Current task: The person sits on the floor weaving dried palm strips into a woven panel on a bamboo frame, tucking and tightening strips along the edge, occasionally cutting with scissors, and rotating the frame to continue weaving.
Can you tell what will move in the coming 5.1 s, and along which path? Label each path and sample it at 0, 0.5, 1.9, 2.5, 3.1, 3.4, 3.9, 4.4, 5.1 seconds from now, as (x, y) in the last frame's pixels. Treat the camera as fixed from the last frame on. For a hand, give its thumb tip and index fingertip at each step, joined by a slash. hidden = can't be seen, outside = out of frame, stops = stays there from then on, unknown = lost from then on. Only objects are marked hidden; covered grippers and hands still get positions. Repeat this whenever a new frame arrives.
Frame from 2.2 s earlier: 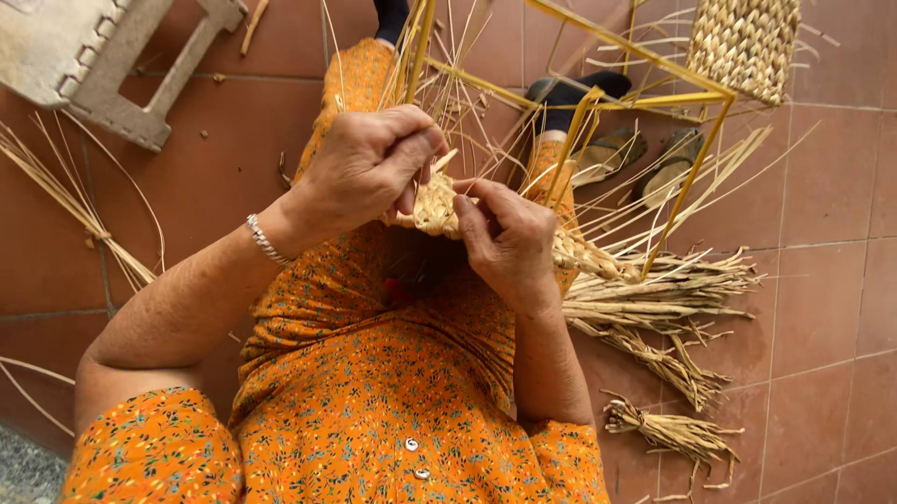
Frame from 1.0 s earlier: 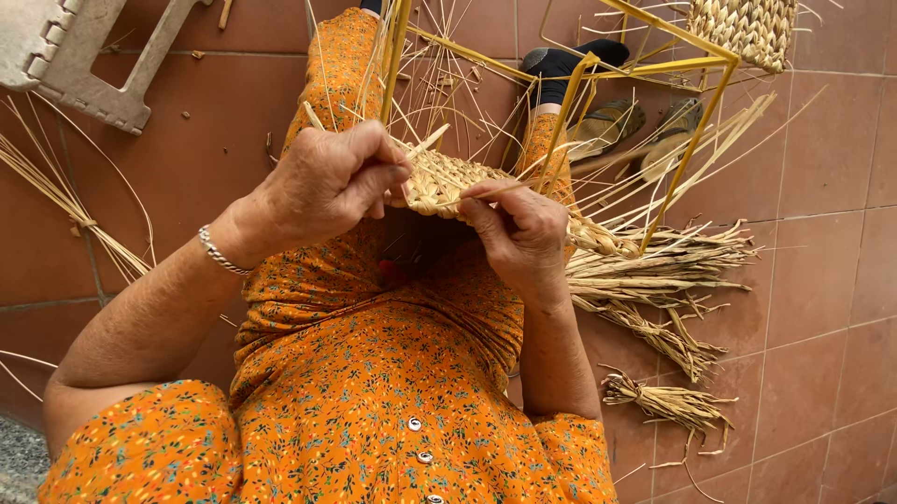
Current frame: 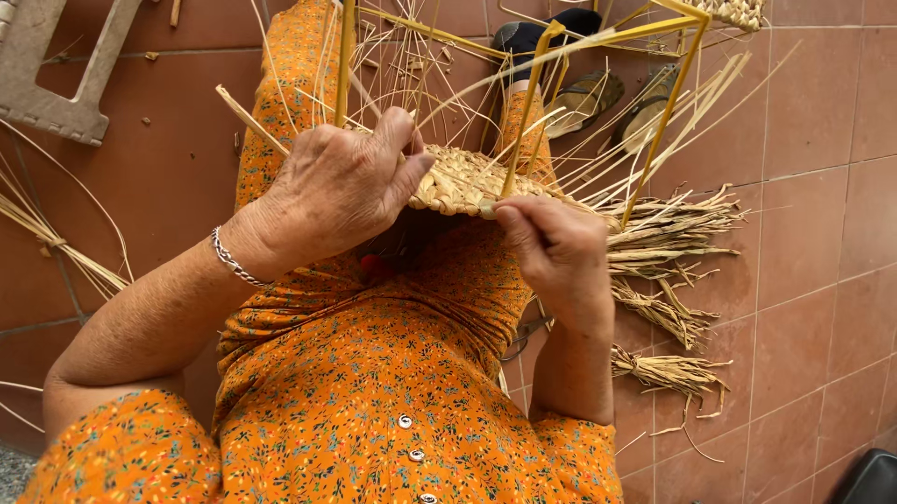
yellow basket frame with woven panel: (465, 174) (473, 176) (490, 180) (461, 177) (443, 178) stops
left hand: (425, 163)/(404, 152) (434, 168)/(439, 148) (446, 155)/(456, 110) (450, 158)/(452, 141) (429, 93)/(429, 118) (431, 97)/(434, 101) (428, 85)/(428, 62) (420, 168)/(428, 83) (364, 153)/(365, 70)
right hand: (502, 209)/(502, 201) (515, 187)/(532, 151) (524, 200)/(549, 182) (486, 182)/(497, 173) (514, 176)/(520, 169) (506, 145)/(512, 130) (510, 135)/(508, 128) (508, 133)/(508, 125) (503, 137)/(506, 116)

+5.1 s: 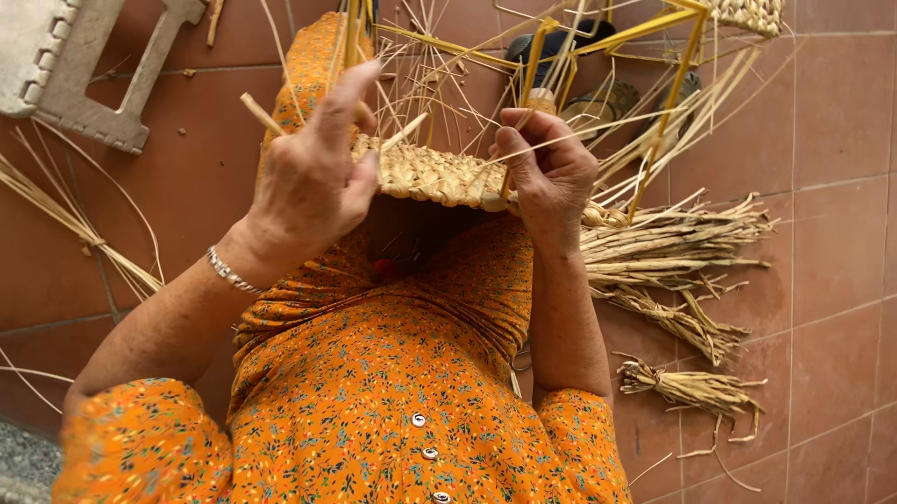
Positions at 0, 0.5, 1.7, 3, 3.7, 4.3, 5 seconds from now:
yellow basket frame with woven panel: (451, 174) (469, 173) (482, 170) (492, 171) (465, 157) (460, 162) (447, 166)
left hand: (368, 147)/(366, 64) (450, 191)/(472, 160) (535, 229)/(556, 204) (558, 198)/(565, 184) (581, 157)/(574, 108) (544, 126)/(556, 51) (498, 153)/(486, 153)
right hand: (504, 133)/(508, 112) (481, 129)/(513, 91) (570, 229)/(562, 227) (601, 201)/(612, 200) (572, 175)/(574, 155) (575, 167)/(600, 125) (556, 174)/(546, 165)

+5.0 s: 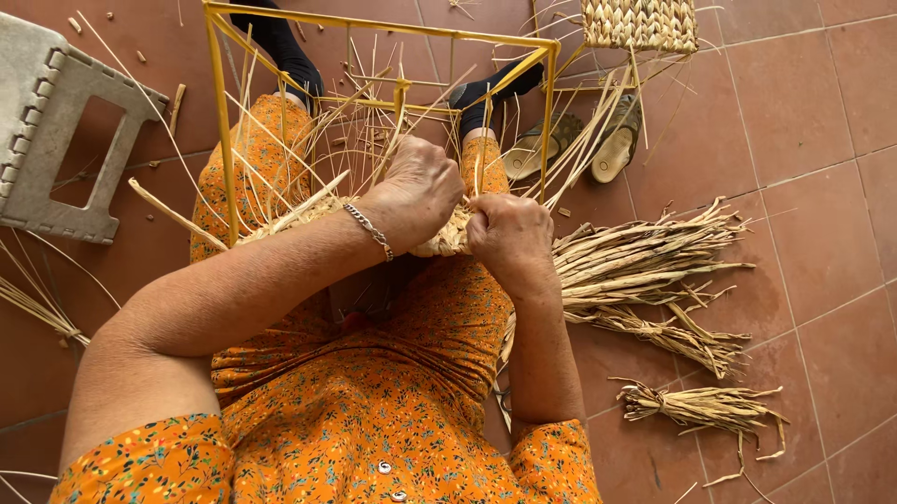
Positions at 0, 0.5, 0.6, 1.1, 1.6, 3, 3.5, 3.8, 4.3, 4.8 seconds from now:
yellow basket frame with woven panel: (378, 217) (386, 217) (387, 217) (398, 218) (360, 224) (350, 219) (384, 218) stops
left hand: (429, 198)/(417, 200) (436, 145)/(424, 148) (447, 149)/(433, 136) (418, 191)/(416, 173) (256, 232)/(247, 221) (275, 237)/(270, 218) (429, 78)/(405, 100) (411, 79)/(401, 112) (262, 63)/(262, 68) (241, 72)/(273, 84)
right hand: (482, 211)/(472, 203) (503, 193)/(513, 173) (501, 198)/(517, 179) (459, 220)/(461, 206) (473, 220)/(478, 210) (400, 259)/(401, 247) (428, 268)/(430, 260) (502, 238)/(507, 231) (557, 163)/(561, 156) (567, 161)/(573, 157)

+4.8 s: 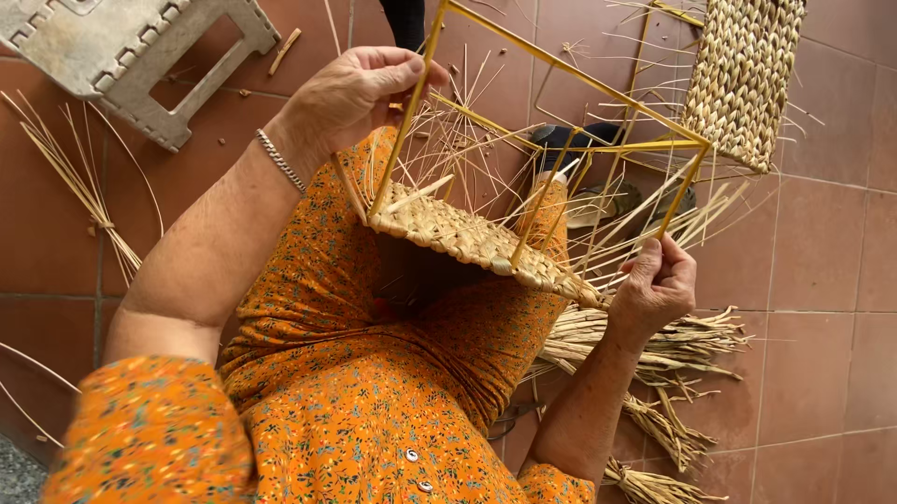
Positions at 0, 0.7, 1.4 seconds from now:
left hand: (417, 65)/(436, 83) (393, 114)/(417, 116) (374, 146)/(370, 144)
right hand: (653, 240)/(657, 238) (642, 247)/(645, 247) (628, 273)/(619, 278)

